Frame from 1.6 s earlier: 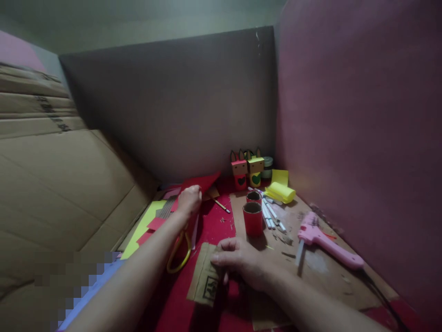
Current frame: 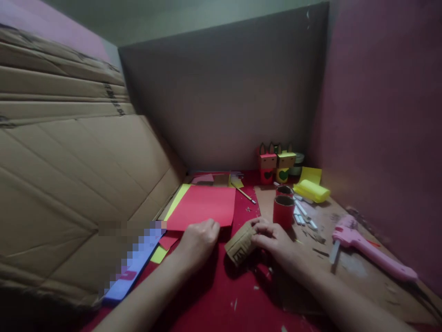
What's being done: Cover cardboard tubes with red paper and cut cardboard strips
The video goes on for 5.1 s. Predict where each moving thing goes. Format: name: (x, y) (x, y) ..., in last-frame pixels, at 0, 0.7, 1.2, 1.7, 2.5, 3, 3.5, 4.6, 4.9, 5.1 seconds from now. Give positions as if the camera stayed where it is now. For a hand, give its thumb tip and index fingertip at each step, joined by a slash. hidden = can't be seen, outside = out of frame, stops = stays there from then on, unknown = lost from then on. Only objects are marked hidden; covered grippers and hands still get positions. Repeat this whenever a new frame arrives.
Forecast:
brown cardboard tube: (242, 243) (249, 252) (242, 229) (245, 221) (242, 216) (244, 217) (243, 217) (242, 218) (242, 215) (243, 214)
red paper sheet: (203, 207) (203, 212) (203, 212) (203, 212) (208, 214) (209, 214) (208, 213) (206, 209) (202, 201) (208, 192)
stack of red paper: (203, 207) (204, 212) (204, 212) (205, 212) (209, 213) (210, 214) (209, 213) (209, 221) (201, 234) (202, 234)
left hand: (211, 232)/(211, 237) (219, 236)/(216, 237) (222, 240)/(223, 243) (225, 241)/(225, 246) (175, 216)/(174, 221) (175, 218)/(178, 224) (174, 211)/(178, 212) (180, 213)/(178, 209) (179, 209)/(181, 210) (181, 206)/(184, 204)
right hand: (250, 238)/(251, 244) (252, 235)/(251, 240) (256, 224)/(250, 226) (257, 223)/(254, 226) (256, 220)/(252, 218) (256, 220)/(252, 211) (255, 221)/(252, 213) (255, 221)/(251, 212) (256, 220)/(253, 213) (257, 218)/(256, 214)

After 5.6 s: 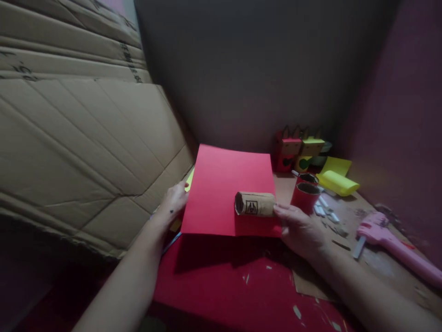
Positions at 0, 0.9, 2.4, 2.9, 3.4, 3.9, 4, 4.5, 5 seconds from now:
brown cardboard tube: (255, 205) (253, 220) (259, 199) (256, 197) (257, 193) (259, 194) (259, 194) (256, 196) (255, 199)
red paper sheet: (229, 191) (232, 209) (229, 187) (243, 192) (232, 175) (231, 185) (232, 186) (235, 188) (236, 188)
stack of red paper: (222, 188) (230, 160) stops
right hand: (274, 209)/(266, 204) (273, 217)/(268, 216) (276, 203)/(269, 199) (272, 202)/(265, 199) (274, 198)/(268, 196) (272, 198)/(269, 196) (273, 198)/(268, 195) (271, 199)/(263, 199) (277, 194)/(268, 198)

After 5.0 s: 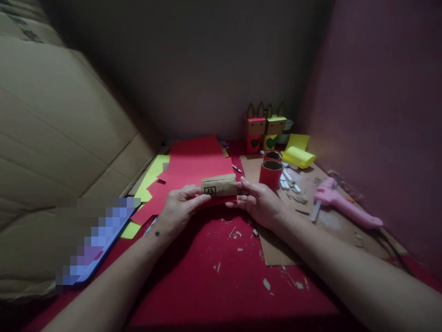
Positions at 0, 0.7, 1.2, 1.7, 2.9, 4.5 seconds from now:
brown cardboard tube: (220, 186) (222, 191) (224, 192) (224, 190) (224, 193) (230, 192)
red paper sheet: (197, 178) (194, 184) (191, 186) (197, 181) stops
left hand: (211, 196)/(215, 191) (213, 204)/(215, 201) (209, 215)/(205, 229) (204, 196)/(216, 195) (208, 204)/(218, 201) (155, 225)/(156, 225)
right hand: (241, 178)/(233, 182) (236, 186)/(232, 190) (235, 187)/(233, 192) (235, 186)/(232, 189) (234, 186)/(236, 193) (240, 188)/(238, 187)

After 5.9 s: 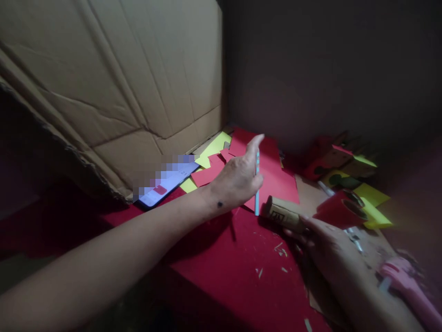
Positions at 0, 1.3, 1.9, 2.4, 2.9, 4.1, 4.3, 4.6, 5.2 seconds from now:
brown cardboard tube: (284, 214) (288, 216) (287, 217) (288, 219) (292, 208) (330, 245) (353, 240) (348, 242) (363, 247)
red paper sheet: (271, 183) (249, 174) (250, 174) (249, 174) (261, 183) (258, 177) (253, 176) (253, 176) (258, 194)
blue striped pencil: (257, 182) (271, 179) (277, 181) (277, 182) (234, 167) (238, 166) (234, 162) (235, 164) (236, 165)
left hand: (261, 177)/(274, 161) (279, 187)/(270, 200) (281, 192)/(271, 202) (282, 193)/(272, 205) (238, 184)/(237, 192) (247, 181)/(245, 178) (242, 177)/(241, 174) (241, 178)/(242, 176) (238, 183)/(242, 181)
right hand: (299, 216)/(298, 218) (299, 215)/(298, 221) (298, 217)/(293, 216) (297, 217)/(295, 216) (312, 214)/(308, 210) (373, 243)/(373, 253) (414, 251)/(399, 252) (399, 259)/(382, 255) (395, 260)/(382, 253)

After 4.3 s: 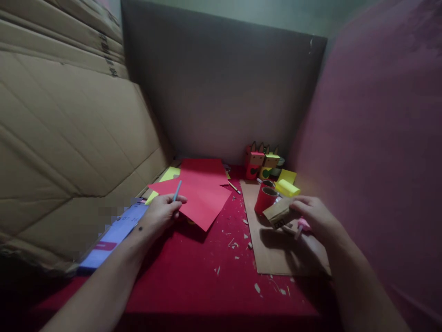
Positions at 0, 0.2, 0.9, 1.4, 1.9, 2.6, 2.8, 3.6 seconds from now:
red paper sheet: (197, 199) (197, 199) (203, 211) (197, 215) (218, 173) (217, 237) (216, 249) (208, 255)
blue striped pencil: (176, 195) (178, 196) (177, 197) (168, 193) (174, 203) (170, 217) stops
left hand: (186, 204)/(187, 202) (186, 205)/(187, 202) (183, 210)/(187, 207) (176, 207)/(180, 201) (180, 208)/(176, 200) (176, 262)/(191, 259) (156, 287)/(179, 278) (162, 270)/(177, 256)
right hand: (291, 206)/(288, 210) (285, 214)/(280, 216) (271, 216)/(266, 216) (227, 230)/(215, 218) (254, 196)/(244, 181) (242, 264)/(230, 258) (253, 282)/(236, 274) (242, 293)/(225, 285)

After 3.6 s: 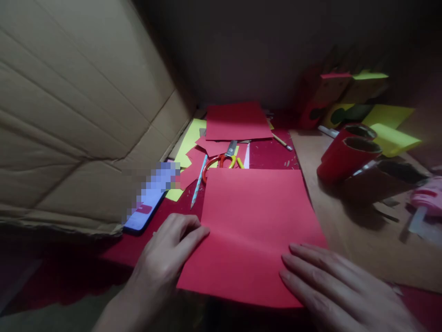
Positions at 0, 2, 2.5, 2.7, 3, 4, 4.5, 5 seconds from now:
red paper sheet: (252, 232) (244, 237) (245, 234) (244, 235) (247, 207) (249, 206) (246, 205) (245, 205)
right hand: (310, 296)/(280, 273) (328, 274)/(307, 243) (331, 283)/(307, 247) (338, 264)/(311, 247) (321, 236)/(316, 248) (309, 226)/(313, 242) stops

